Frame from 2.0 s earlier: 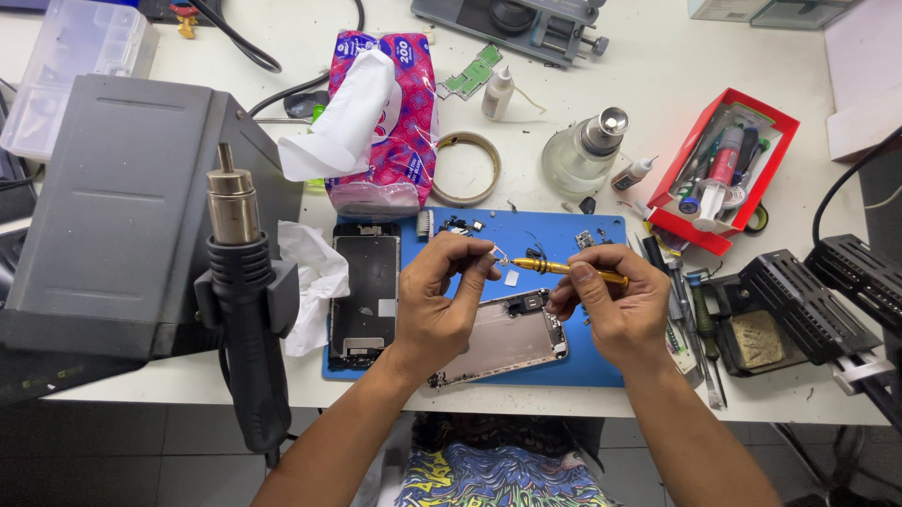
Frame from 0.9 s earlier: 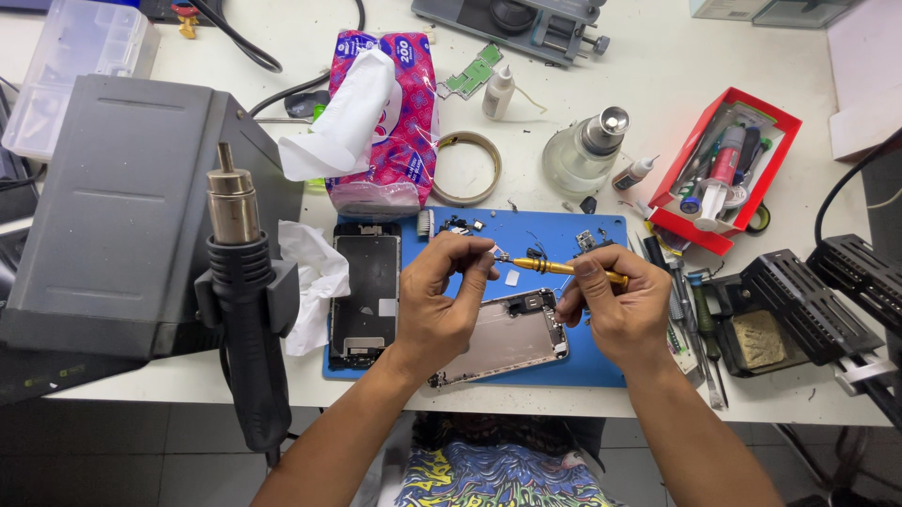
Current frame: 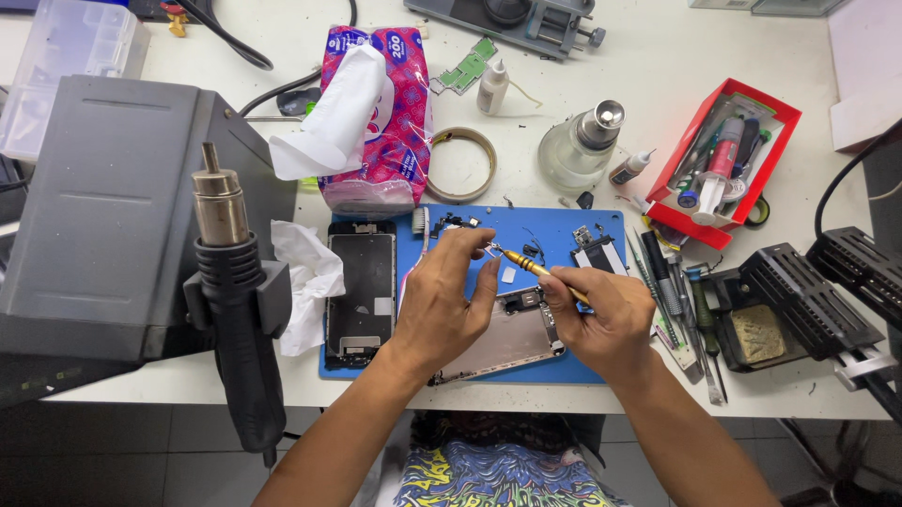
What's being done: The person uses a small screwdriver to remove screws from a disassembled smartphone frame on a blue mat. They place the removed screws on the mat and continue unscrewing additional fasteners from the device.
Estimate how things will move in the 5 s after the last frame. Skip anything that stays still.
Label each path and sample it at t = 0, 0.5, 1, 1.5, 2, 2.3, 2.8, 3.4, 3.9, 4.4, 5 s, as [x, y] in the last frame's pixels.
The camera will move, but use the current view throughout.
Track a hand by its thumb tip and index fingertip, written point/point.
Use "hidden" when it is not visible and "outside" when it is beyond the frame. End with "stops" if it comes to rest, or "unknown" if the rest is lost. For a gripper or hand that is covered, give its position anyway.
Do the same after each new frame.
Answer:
gold precision screwdriver: [545, 275] [537, 283] [529, 285] [529, 287] [548, 279] [575, 266] [573, 275] [565, 275] [567, 273] [570, 277] [571, 280]
tiny metal bracket with screw: [493, 249] [493, 250] [497, 249] [501, 248] [505, 247] [511, 254] [503, 267] [496, 260] [499, 255] [500, 259] [502, 263]
left hand: [492, 262]/[496, 234] [496, 260]/[498, 243] [495, 256]/[500, 246] [493, 259]/[496, 255] [480, 250]/[485, 250] [484, 253]/[488, 260] [472, 248]/[480, 267] [476, 245]/[489, 254] [480, 248]/[492, 250] [478, 248]/[491, 255] [475, 247]/[486, 260]
right hand: [545, 274]/[551, 275] [528, 289]/[537, 287] [517, 295]/[523, 294] [516, 298]/[523, 298] [536, 287]/[546, 283] [583, 265]/[577, 271] [586, 269]/[576, 273] [579, 272]/[571, 274] [580, 270]/[572, 273] [581, 273]/[574, 272] [581, 282]/[578, 280]

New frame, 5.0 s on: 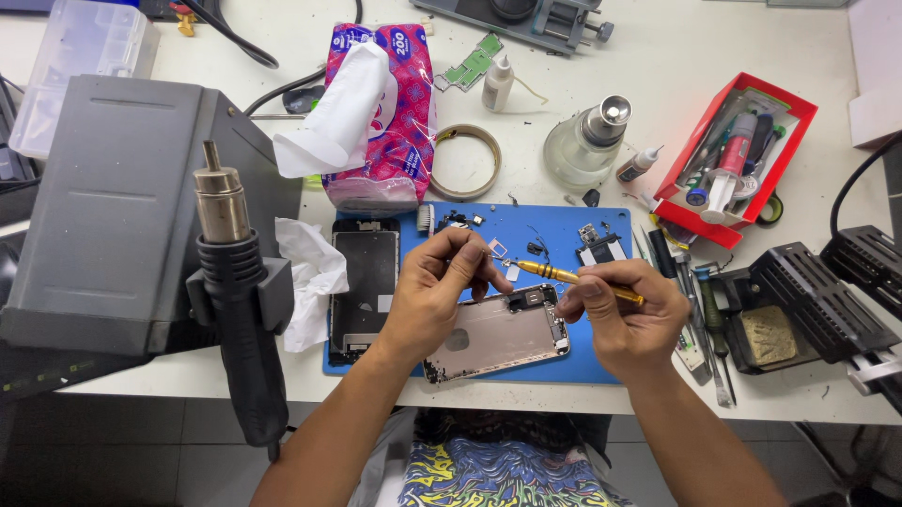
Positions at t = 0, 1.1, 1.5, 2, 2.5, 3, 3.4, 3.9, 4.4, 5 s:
gold precision screwdriver: [575, 279] [576, 280] [566, 284] [568, 284] [570, 284] [565, 283] [555, 285] [590, 280] [666, 285] [631, 327]
tiny metal bracket with screw: [505, 261] [505, 261] [499, 260] [500, 262] [501, 262] [499, 260] [494, 255] [515, 266] [572, 277] [579, 338]
left hand: [478, 245]/[488, 257] [484, 248]/[494, 261] [477, 245]/[488, 255] [480, 244]/[489, 255] [479, 245]/[490, 256] [479, 244]/[487, 256] [474, 239]/[482, 251] [472, 241]/[493, 247] [545, 381]/[542, 293] [540, 358]/[555, 316]
right hand: [585, 280]/[581, 278] [583, 278]/[582, 277] [575, 292]/[580, 286] [579, 291]/[581, 287] [579, 290]/[581, 286] [572, 290]/[579, 285] [555, 294]/[562, 287] [586, 288]/[644, 255] [680, 287]/[721, 262] [619, 326]/[631, 294]

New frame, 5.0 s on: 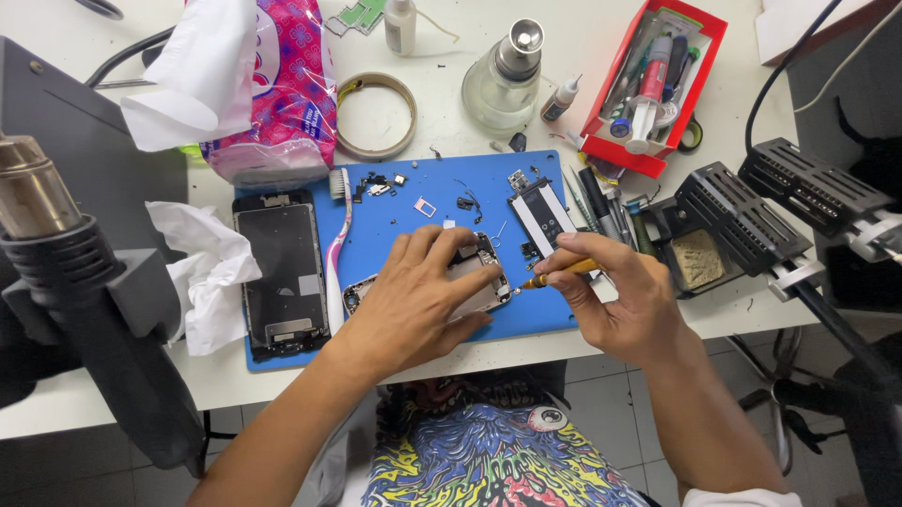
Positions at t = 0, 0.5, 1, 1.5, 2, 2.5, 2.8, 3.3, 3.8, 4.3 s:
gold precision screwdriver: [564, 272] [553, 277] [548, 277] [525, 291] [511, 295] hidden hidden hidden [508, 293] [508, 298]
tiny metal bracket with screw: [514, 292] [504, 294] [503, 294] [501, 296] stops
right hand: [553, 273]/[561, 238] [536, 280]/[536, 246] [532, 281]/[528, 250] [521, 294]/[513, 279] [515, 292]/[519, 289] [505, 297]/[506, 295] [505, 299]/[515, 303] [505, 297]/[513, 302] [511, 296]/[517, 298] [511, 301]/[513, 301]

